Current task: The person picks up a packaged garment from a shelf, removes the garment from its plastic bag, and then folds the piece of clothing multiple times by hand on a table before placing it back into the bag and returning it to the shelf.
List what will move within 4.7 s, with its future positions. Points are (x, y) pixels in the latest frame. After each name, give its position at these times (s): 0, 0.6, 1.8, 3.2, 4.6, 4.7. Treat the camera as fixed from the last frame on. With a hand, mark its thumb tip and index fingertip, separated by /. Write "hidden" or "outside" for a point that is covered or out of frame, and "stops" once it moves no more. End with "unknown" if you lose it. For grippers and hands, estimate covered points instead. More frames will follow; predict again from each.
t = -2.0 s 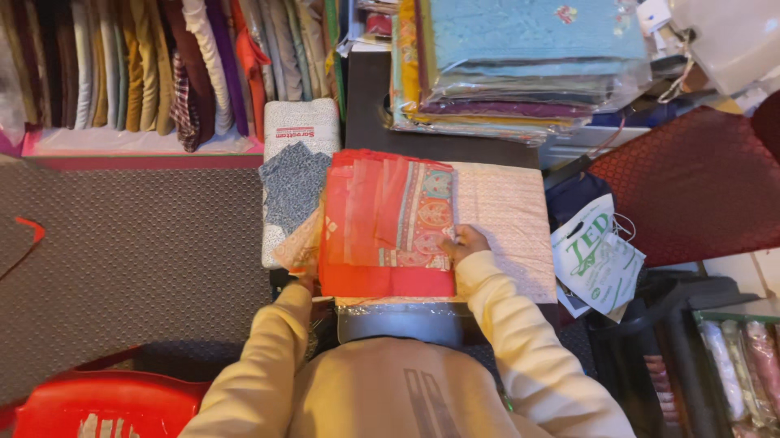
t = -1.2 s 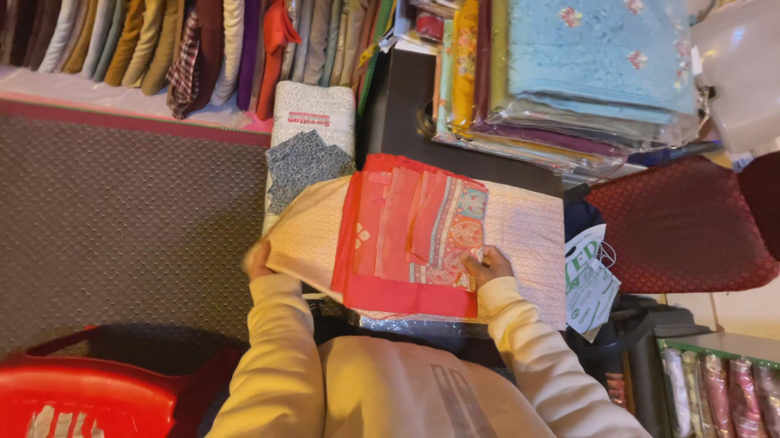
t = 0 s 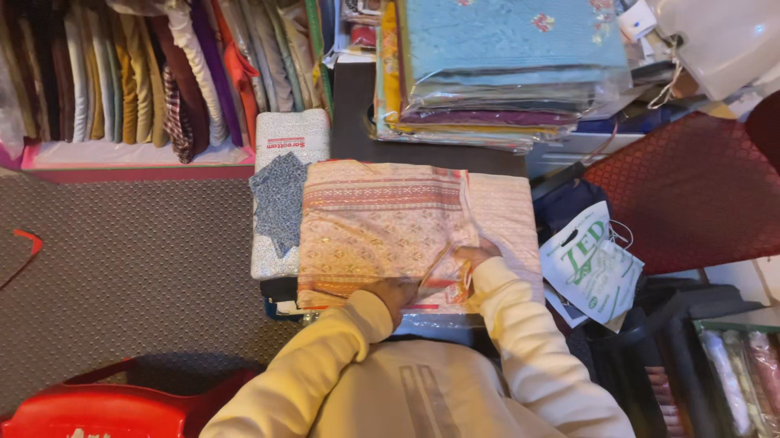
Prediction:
peach and red patterned garment: (408, 234) (414, 244) (383, 252) (407, 239) (421, 233) (417, 234)
left hand: (399, 313)/(416, 291) (342, 255)/(337, 245) (322, 301)/(319, 298) (376, 307)/(369, 282) (467, 289)/(473, 276) (468, 299)/(476, 285)
right hand: (455, 256)/(457, 245) (463, 238)/(478, 210) (309, 192)/(319, 192) (451, 276)/(451, 265) (469, 230)/(468, 231) (475, 232)/(471, 231)

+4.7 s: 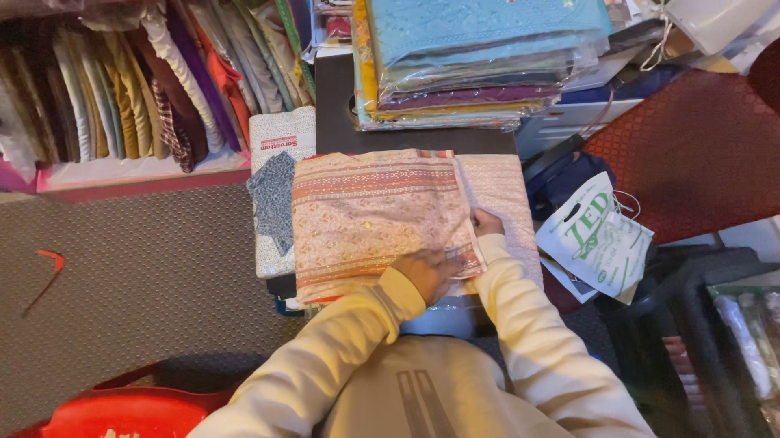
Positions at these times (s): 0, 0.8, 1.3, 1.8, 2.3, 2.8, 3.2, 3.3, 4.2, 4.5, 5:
peach and red patterned garment: (402, 223) (402, 226) (408, 227) (413, 215) (408, 222) (406, 224) (408, 221) (406, 223) (410, 227) (428, 227) (401, 222)
left hand: (451, 283)/(458, 269) (424, 292)/(426, 248) (395, 224)/(392, 223) (424, 249)/(431, 244) (428, 297)/(437, 270) (383, 265)/(364, 219) (366, 276)/(346, 231) (346, 262)/(312, 228) (326, 237)/(311, 237) (333, 243)/(316, 239) (322, 223)/(301, 214)
right hand: (464, 216)/(461, 216) (459, 228)/(472, 221) (459, 267)/(460, 258) (447, 210)/(415, 203) (484, 180)/(461, 176) (464, 181)/(472, 166) (409, 255)/(422, 215) (423, 255)/(439, 215) (563, 244)/(550, 252) (595, 237)/(575, 227) (387, 281)/(389, 247)

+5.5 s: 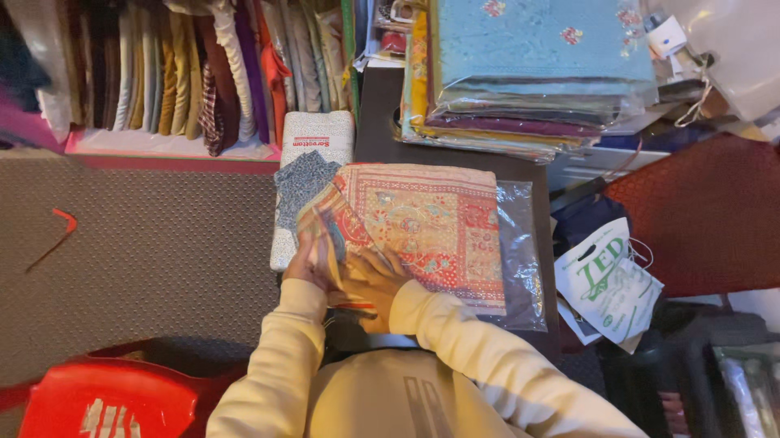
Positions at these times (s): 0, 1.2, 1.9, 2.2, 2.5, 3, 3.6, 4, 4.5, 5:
peach and red patterned garment: (408, 237) (377, 256) (377, 246) (387, 253) (403, 240) (393, 246) (406, 236) (408, 238) (445, 247) (454, 253)
left hand: (312, 224)/(322, 233) (293, 270)/(301, 267) (286, 262)/(297, 250) (321, 277)/(273, 285) (346, 290)/(328, 268) (355, 287)/(360, 287) (334, 249)/(314, 238) (354, 247)/(338, 250) (381, 237)/(365, 231) (400, 262)/(386, 253)
right hand: (364, 328)/(345, 288) (319, 177)/(329, 169) (330, 182)/(322, 173) (352, 192)/(325, 169) (391, 179)/(369, 174) (347, 161)/(351, 158) (466, 234)/(480, 222) (462, 275)/(476, 261) (477, 270)/(490, 265) (455, 293)/(475, 279)

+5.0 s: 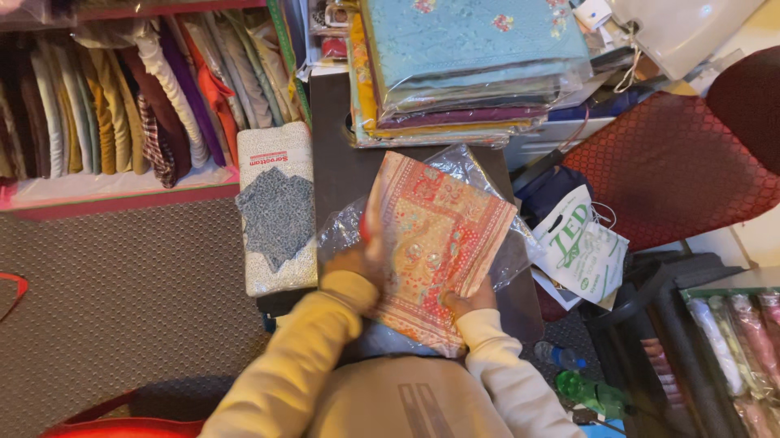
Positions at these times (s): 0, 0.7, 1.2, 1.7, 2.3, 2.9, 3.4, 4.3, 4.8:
peach and red patterned garment: (433, 249) (475, 278) (503, 383) (474, 325) (444, 260) (450, 257) (444, 262) (450, 268) (441, 241)
clear plastic bag: (427, 231) (385, 235) (445, 246) (483, 285) (451, 268) (451, 257) (446, 262) (448, 268) (444, 248)
left hand: (382, 268)/(366, 262) (373, 276)/(389, 247) (398, 257)/(392, 251) (421, 313)/(412, 317) (383, 313)/(376, 284) (372, 318)/(372, 295) (378, 335)/(373, 333) (382, 346)/(374, 340) (374, 342)/(366, 335)
right hand: (440, 288)/(457, 271) (454, 296)/(477, 276) outside/(514, 420) (480, 359)/(494, 328) (475, 271)/(490, 251) (395, 247)/(405, 209) (431, 223)/(465, 193) (386, 355)/(405, 305) (389, 322)/(404, 286)

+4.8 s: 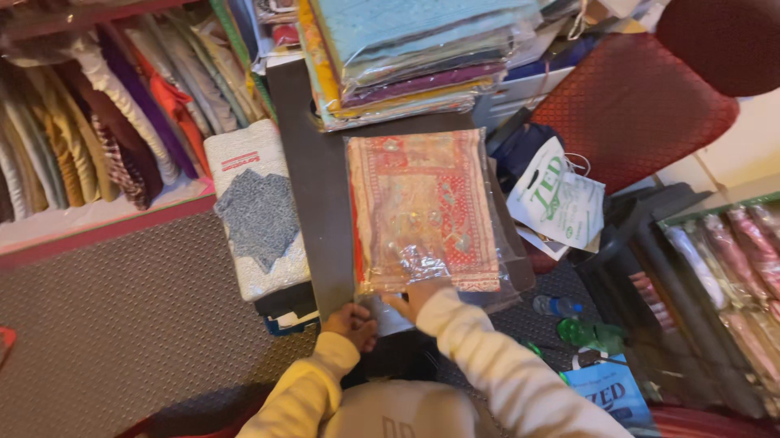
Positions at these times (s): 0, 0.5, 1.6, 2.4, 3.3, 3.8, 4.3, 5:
peach and red patterned garment: (422, 213) (427, 213) (422, 213) (426, 216) (430, 223) (427, 236) (384, 275) (373, 272)
clear plastic bag: (424, 217) (429, 218) (425, 213) (430, 216) (433, 223) (430, 236) (385, 277) (375, 272)
left hand: (374, 322)/(365, 317) (395, 262)/(395, 231) (387, 292)/(379, 287) (423, 331)/(422, 289) (428, 276)/(420, 275) (335, 262)/(313, 240) (323, 288)/(324, 272) (311, 288)/(312, 276)
right hand: (384, 299)/(394, 263) (411, 268)/(412, 254) (468, 285)/(471, 287) (438, 295)/(442, 273) (463, 281)/(459, 256) (494, 249)/(489, 242) (456, 264)/(441, 272) (449, 281)/(443, 269)

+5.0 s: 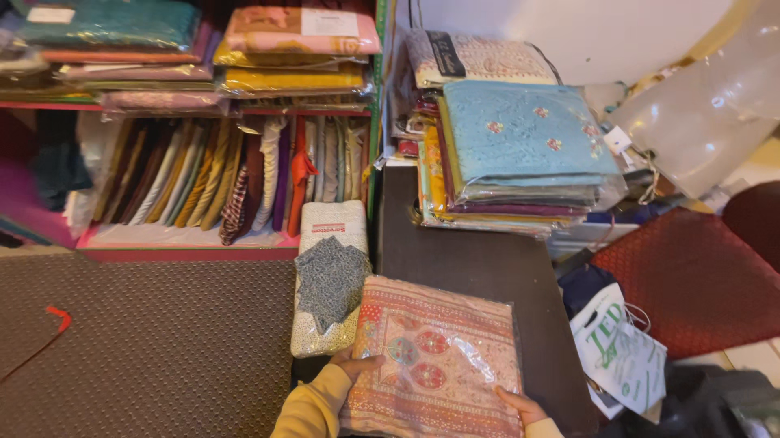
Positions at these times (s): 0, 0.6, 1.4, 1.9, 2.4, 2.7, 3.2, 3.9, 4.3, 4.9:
peach and red patterned garment: (433, 363) (432, 361) (93, 273) outside outside outside outside outside outside outside
clear plastic bag: (434, 364) (433, 362) (96, 277) outside outside outside outside outside outside outside
left hand: (380, 359)/(380, 348) (376, 375)/(370, 361) outside outside outside outside outside outside outside outside
right hand: (501, 397)/(496, 382) (504, 373)/(514, 370) (210, 236)/(214, 207) outside outside outside outside outside outside outside

